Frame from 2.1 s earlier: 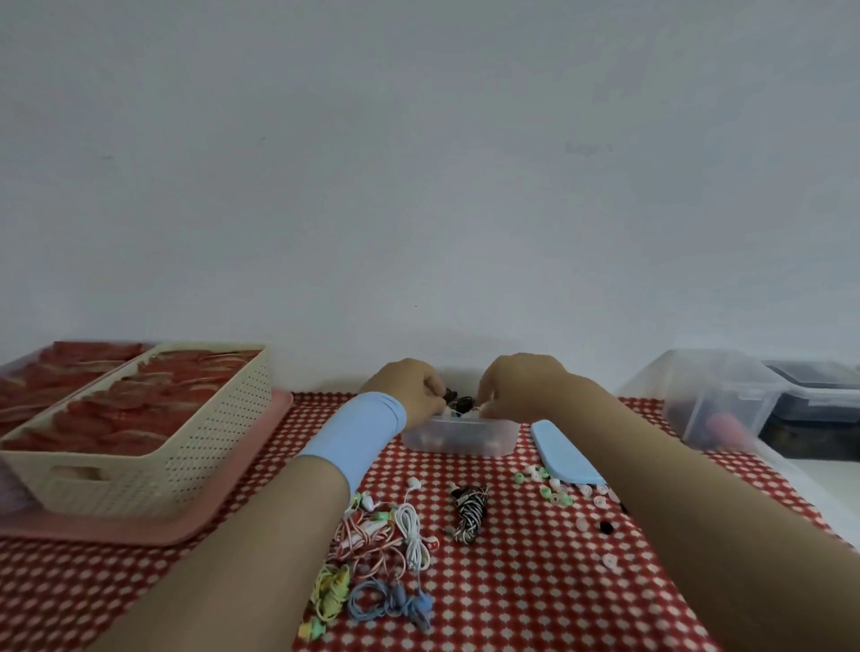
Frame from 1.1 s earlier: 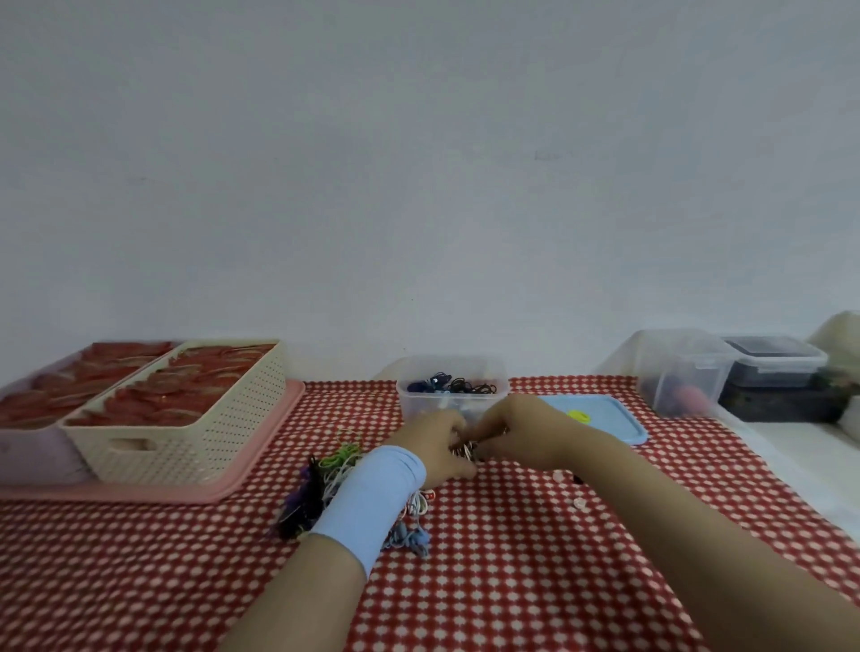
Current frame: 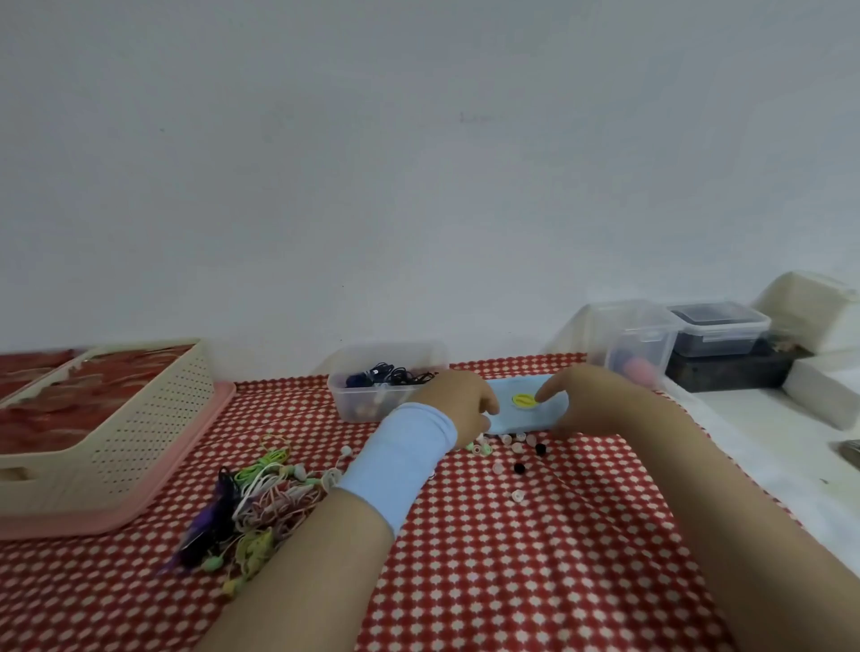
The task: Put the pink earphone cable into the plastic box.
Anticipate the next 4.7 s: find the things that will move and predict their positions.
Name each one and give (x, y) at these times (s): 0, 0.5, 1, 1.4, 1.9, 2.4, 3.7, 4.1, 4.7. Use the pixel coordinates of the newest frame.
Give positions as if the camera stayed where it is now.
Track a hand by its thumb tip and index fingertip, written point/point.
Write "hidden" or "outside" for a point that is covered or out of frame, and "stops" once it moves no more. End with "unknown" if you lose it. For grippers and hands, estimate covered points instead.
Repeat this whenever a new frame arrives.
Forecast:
black and white striped earphone cable: hidden hidden (411, 467) (412, 480) (434, 463) (419, 467) (420, 460) (421, 461) (416, 470)
light blue plastic lid: (521, 403) (518, 383) (502, 383) stops
black silicone ear tip: (542, 449) (542, 449) (538, 456) (519, 444) (494, 430) (469, 415) (455, 418) (452, 418) (454, 433)
left hand: (485, 413)/(497, 403) (463, 395)/(485, 401) (461, 413)/(475, 415) (457, 440)/(460, 432) (443, 435)/(463, 428) (447, 426)/(455, 424) (448, 422)/(449, 415) (450, 420)/(450, 416) (451, 434)/(453, 428)
right hand: (550, 427)/(533, 397) (537, 392)/(531, 391) (530, 454)/(529, 443) (503, 418)/(491, 424) (469, 424)/(466, 428) (471, 417)/(461, 412) (456, 417)/(449, 420) (455, 421)/(451, 414) (457, 429)/(446, 428)

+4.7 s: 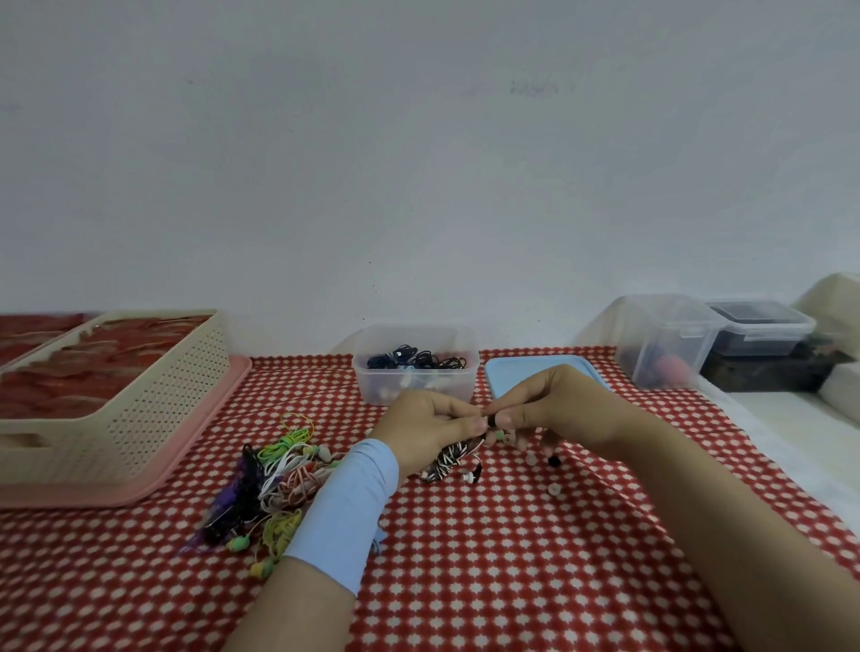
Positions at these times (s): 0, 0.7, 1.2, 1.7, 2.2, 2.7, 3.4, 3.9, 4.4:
black and white striped earphone cable: (453, 457) (453, 460) (455, 458) (450, 451) (454, 452) (470, 448) (469, 469) (475, 462) (477, 460)
black silicone ear tip: (490, 421) (496, 423) (494, 420) (488, 403) (484, 397) (492, 391) (502, 393) (510, 394) (494, 399)
left hand: (488, 421)/(489, 416) (488, 425)/(488, 414) (486, 424)/(491, 415) (477, 411)/(479, 396) (478, 403)/(485, 385) (474, 399)/(476, 387) (479, 410)/(490, 421) (486, 414)/(491, 405) (483, 410)/(493, 407)
right hand: (496, 417)/(484, 415) (497, 422)/(488, 423) (492, 418)/(490, 419) (489, 406)/(485, 397) (484, 400)/(482, 396) (495, 396)/(488, 394) (540, 457)/(532, 452) (515, 395)/(510, 397) (499, 402)/(486, 401)

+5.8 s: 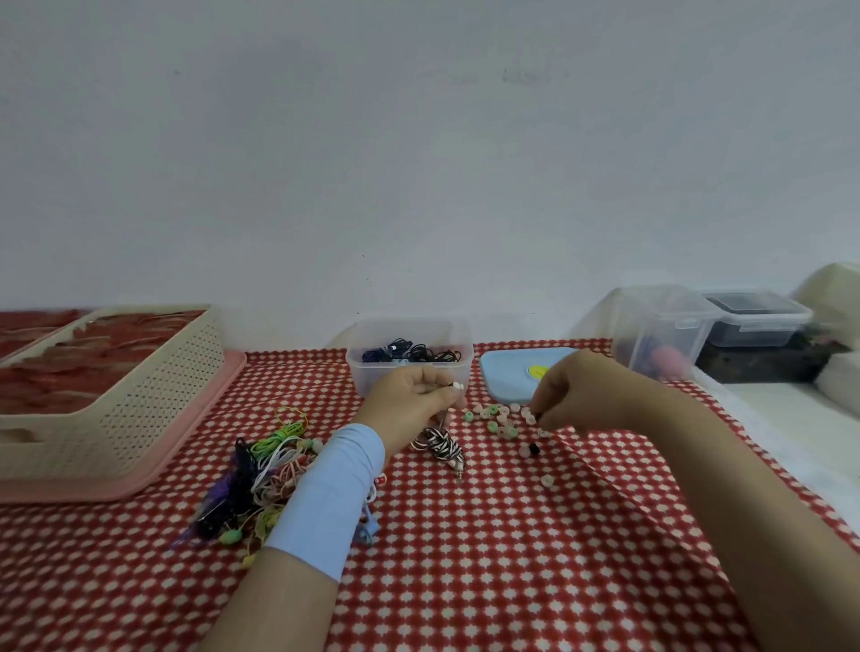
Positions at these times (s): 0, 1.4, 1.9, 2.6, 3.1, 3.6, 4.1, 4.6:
black and white striped earphone cable: (439, 444) (469, 452) (467, 457) (462, 454) (463, 453) (470, 450) (468, 458) (469, 446)
white silicone ear tip: (540, 421) (484, 392) (481, 396) (473, 395) (479, 396) (480, 394) (485, 401) (475, 387)
left hand: (458, 390)/(458, 388) (481, 401)/(490, 395) (481, 408)/(489, 405) (472, 403)/(472, 392) (474, 407)/(478, 396) (474, 404)/(484, 392) (480, 412)/(489, 404) (471, 395)/(476, 386)
right hand: (541, 424)/(529, 417) (488, 395)/(477, 394) (487, 403)/(479, 410) (476, 395)/(475, 396) (485, 396)/(474, 404) (483, 394)/(474, 398) (486, 403)/(476, 404) (480, 393)/(478, 387)

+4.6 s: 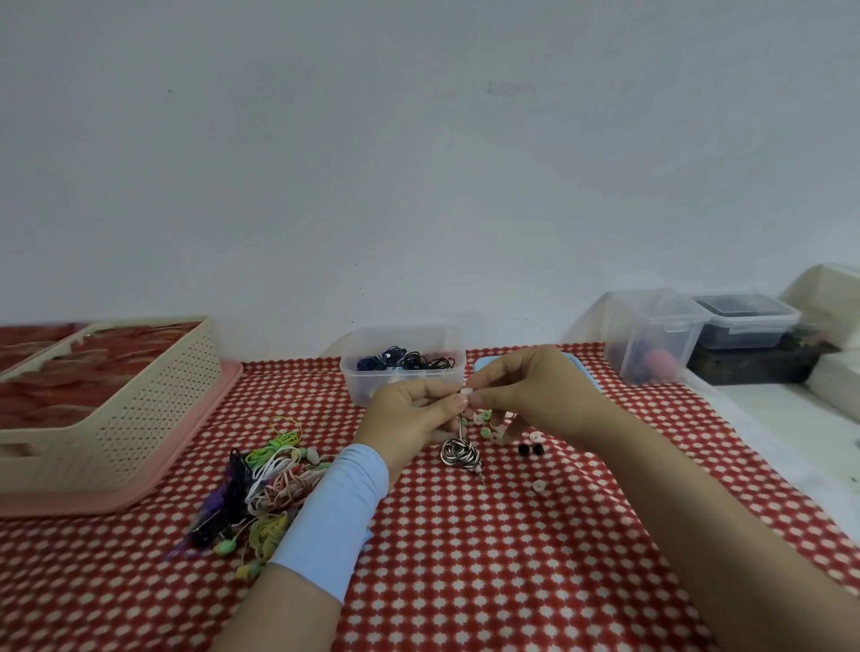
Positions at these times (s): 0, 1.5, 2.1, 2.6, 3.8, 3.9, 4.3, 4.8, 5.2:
black and white striped earphone cable: (461, 453) (459, 473) (468, 461) (461, 456) (439, 464) (440, 465) (440, 464) (448, 462) (434, 482)
white silicone ear tip: (466, 394) (476, 418) (464, 399) (461, 393) (442, 408) (435, 408) (420, 425) hidden hidden
left hand: (462, 402)/(467, 392) (476, 430)/(480, 427) (460, 403)/(469, 403) (458, 404)/(465, 393) (445, 422)/(450, 400) (440, 425)/(440, 404) (428, 431)/(431, 415) (455, 463)/(473, 442) (460, 451)/(468, 443)
right hand: (471, 400)/(469, 394) (477, 424)/(472, 425) (468, 401)/(466, 397) (468, 395)/(461, 382) (487, 426)/(487, 430) (487, 423)/(487, 425) (495, 425)/(492, 427) (490, 426)/(482, 419) (520, 427)/(497, 416)

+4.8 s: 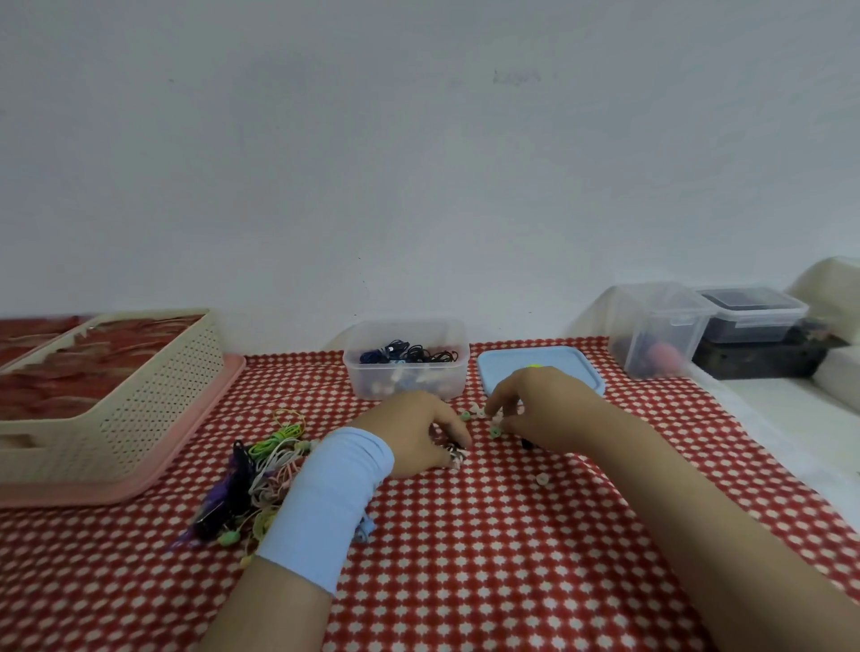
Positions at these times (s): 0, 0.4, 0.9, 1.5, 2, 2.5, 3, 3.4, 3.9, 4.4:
black and white striped earphone cable: (451, 454) (438, 474) (431, 474) (435, 487) (450, 453) (452, 454) (452, 456) (452, 452) (463, 449) (464, 449)
left hand: (459, 456)/(477, 435) (464, 444)/(471, 436) (446, 435)/(471, 420) (475, 460)/(483, 456) (457, 399)/(463, 394) (460, 399)/(468, 400) (466, 403)/(469, 397) (467, 400)/(472, 396) (466, 394)/(472, 384) (462, 404)/(462, 387)
right hand: (494, 419)/(485, 412) (524, 420)/(501, 410) (502, 413)/(498, 417) (495, 397)/(483, 401) (472, 393)/(466, 385) (476, 400)/(460, 396) (475, 402)/(461, 401) (472, 401)/(457, 397) (474, 396)/(467, 390) (469, 394)/(469, 392)

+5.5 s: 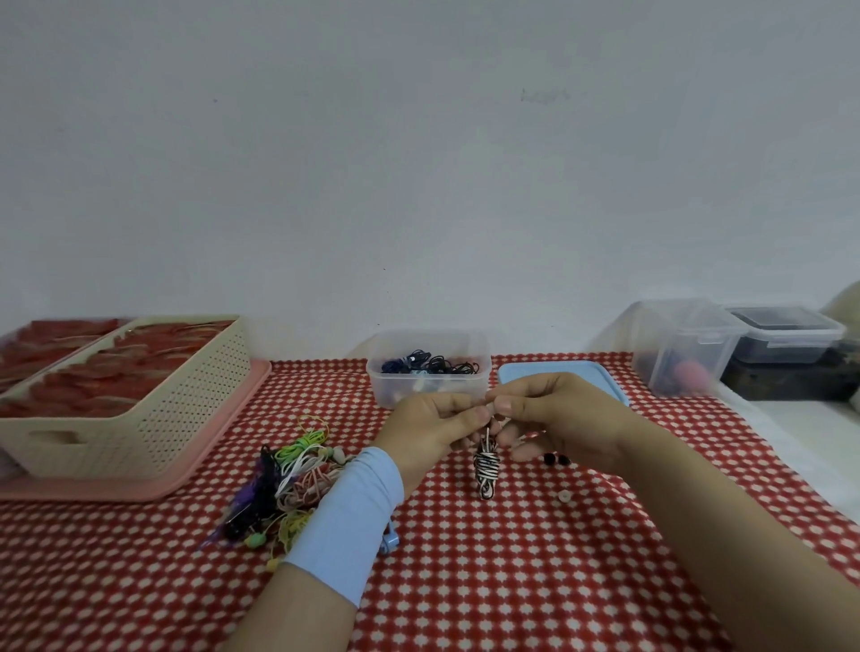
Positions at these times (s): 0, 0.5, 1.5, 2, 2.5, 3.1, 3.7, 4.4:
black and white striped earphone cable: (486, 467) (488, 472) (482, 452) (486, 470) (492, 454) (477, 451) (471, 340) (433, 362)
white silicone ear tip: (490, 406) (491, 406) (482, 390) (490, 409) (488, 400) (479, 395) hidden hidden
left hand: (487, 413)/(495, 410) (486, 415)/(496, 410) (484, 399)/(489, 394) (489, 416)/(496, 406) (488, 409)/(490, 399) (477, 404)/(483, 388) (433, 319)/(432, 309) (409, 356)/(423, 360)
right hand: (495, 408)/(482, 409) (499, 410)/(482, 413) (489, 386)/(480, 385) (496, 411)/(481, 412) (500, 383)/(487, 381) (488, 393)/(483, 399) (462, 336)/(461, 315) (452, 350)/(440, 358)

